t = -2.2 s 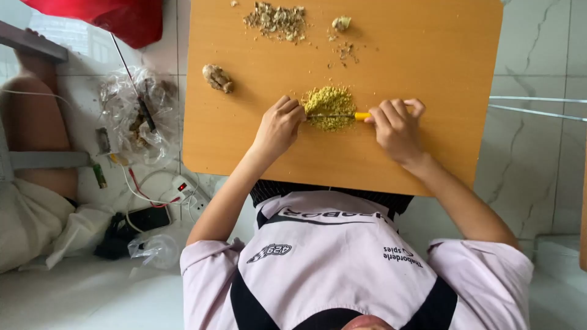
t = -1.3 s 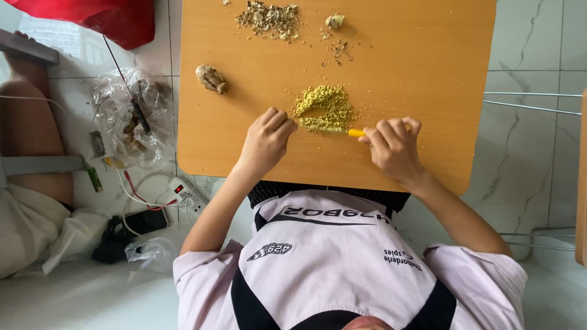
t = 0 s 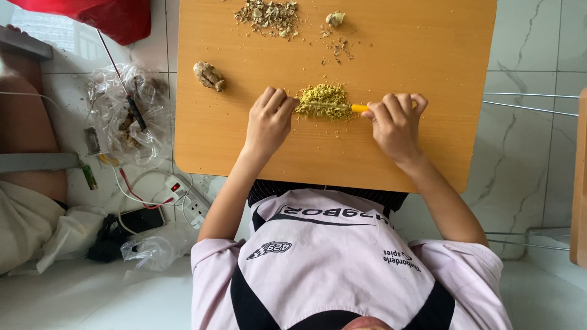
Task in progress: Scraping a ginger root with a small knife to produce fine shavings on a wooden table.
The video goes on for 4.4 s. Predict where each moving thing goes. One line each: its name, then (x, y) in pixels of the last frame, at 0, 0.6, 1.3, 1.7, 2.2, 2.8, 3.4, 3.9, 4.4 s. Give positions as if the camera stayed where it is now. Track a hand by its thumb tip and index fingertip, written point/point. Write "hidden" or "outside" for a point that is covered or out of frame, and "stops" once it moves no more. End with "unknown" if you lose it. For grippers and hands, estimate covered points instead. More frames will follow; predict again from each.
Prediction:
small knife with yellow handle: (352, 108) (351, 89) (352, 101) (353, 96) (354, 92) (353, 107) (354, 104) (355, 124) (351, 109)
left hand: (294, 99)/(293, 107) (297, 88)/(298, 90) (297, 99)/(296, 102) (300, 104)/(297, 109) (293, 108)/(298, 107) (301, 101)/(296, 108) (295, 92)/(297, 98) (302, 122)/(300, 123) (302, 113)/(299, 115)
right hand: (363, 107)/(371, 107) (357, 85)/(369, 85) (361, 100)/(371, 98) (362, 89)/(372, 90) (365, 77)/(373, 83) (361, 103)/(372, 107) (362, 104)/(374, 105) (363, 121)/(374, 122) (360, 102)/(371, 107)

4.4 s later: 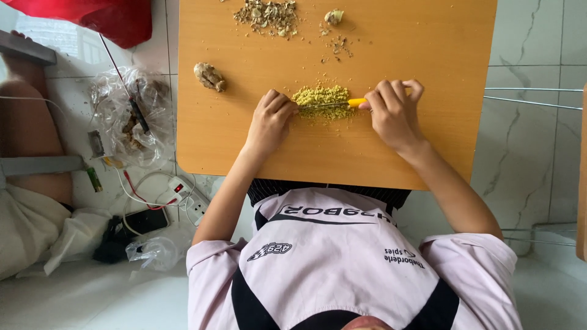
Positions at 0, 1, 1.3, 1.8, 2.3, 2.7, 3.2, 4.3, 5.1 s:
small knife with yellow handle: (349, 103) (348, 81) (343, 76) (340, 67) (340, 74) (348, 96) stops
left hand: (300, 107)/(297, 110) (293, 109)/(298, 106) (292, 108)/(295, 108) (284, 83)/(287, 86) (282, 81)/(289, 80) (290, 103)/(295, 104) (295, 100)/(297, 104) (292, 99)/(294, 105) (291, 97)/(292, 99)
right hand: (359, 95)/(369, 100) (356, 66)/(359, 70) (349, 62)/(358, 64) (349, 52)/(357, 54) (345, 65)/(356, 66) (355, 93)/(366, 92) (359, 90)/(370, 91) (360, 92)/(370, 93) (357, 94)/(372, 92)

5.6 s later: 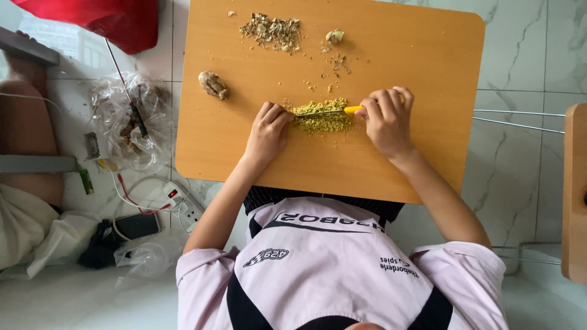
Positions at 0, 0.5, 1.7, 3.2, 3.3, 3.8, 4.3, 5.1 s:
small knife with yellow handle: (345, 110) (346, 104) (346, 88) (355, 85) (356, 81) (351, 108) (372, 80) (374, 75)
left hand: (292, 115)/(293, 120) (294, 117)/(295, 120) (290, 106)/(291, 113) (299, 87)/(298, 91) (302, 83)/(301, 85) (298, 104)/(296, 107) (319, 87)/(317, 89) (316, 86)/(317, 89)
right hand: (352, 106)/(365, 105) (351, 100)/(366, 99) (354, 84)/(365, 78) (367, 83)/(372, 81) (367, 80)/(372, 78) (363, 109)/(368, 106) (382, 79)/(386, 74) (385, 72)/(388, 69)

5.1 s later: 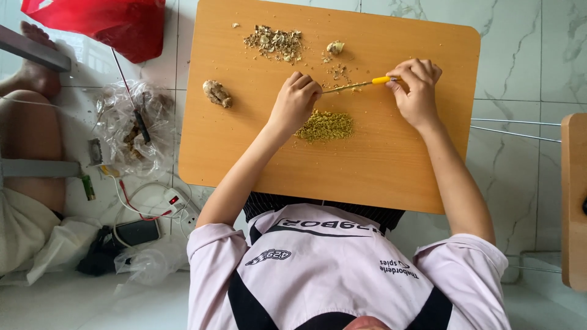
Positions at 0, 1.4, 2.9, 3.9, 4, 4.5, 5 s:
small knife with yellow handle: (372, 81) (352, 120) (338, 120) (348, 111) (348, 112) (349, 119) (345, 124)
small bunch of ginger peel scraps: (338, 72) (327, 79) hidden hidden hidden hidden hidden
left hand: (317, 91)/(318, 94) (297, 118)/(301, 116) (298, 120)/(300, 118) (295, 110)/(295, 110) (296, 109)/(295, 110) (300, 109)/(300, 113) (294, 112)/(293, 115)
right hand: (383, 78)/(387, 75) (356, 78)/(345, 82) (271, 62)/(264, 63) (364, 113)/(366, 107) (360, 112)/(364, 107) (364, 119)/(371, 119) (359, 125)/(368, 127)

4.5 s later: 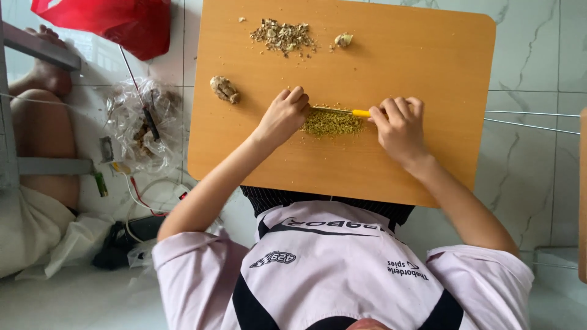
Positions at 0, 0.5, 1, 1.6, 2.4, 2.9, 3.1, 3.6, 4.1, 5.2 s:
small knife with yellow handle: (353, 113) (349, 118) (352, 115) (355, 109) (354, 96) (356, 107) (354, 112) (354, 119) (356, 147) (353, 131)
left hand: (304, 104)/(304, 108) (297, 107)/(297, 110) (298, 108)/(300, 111) (301, 115)/(301, 120) (299, 113)/(300, 120) (302, 113)/(301, 118) (298, 111)/(298, 116) (297, 112)/(298, 118) (298, 144)/(298, 148) (302, 129)/(300, 132)
right hand: (369, 112)/(375, 112) (364, 119)/(373, 120) (370, 112)/(376, 118) (372, 103)/(377, 106) (369, 85)/(373, 87) (371, 102)/(378, 105) (370, 107)/(375, 111) (369, 116)/(377, 120) (369, 149)/(380, 146) (371, 127)/(378, 131)

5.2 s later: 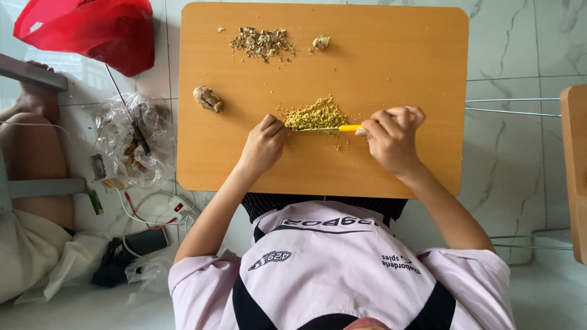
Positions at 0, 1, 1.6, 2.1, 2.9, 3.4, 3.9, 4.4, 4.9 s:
small knife with yellow handle: (340, 128) (336, 119) (335, 112) (337, 121) (341, 127) (342, 118) (342, 116) (339, 109) (346, 126)
right hand: (358, 123)/(365, 127) (351, 112)/(356, 116) (349, 104)/(354, 106) (347, 116)/(359, 117) (358, 122)/(363, 127) (358, 109)/(366, 113) (359, 107)/(365, 112) (353, 96)/(357, 99) (361, 121)/(369, 126)

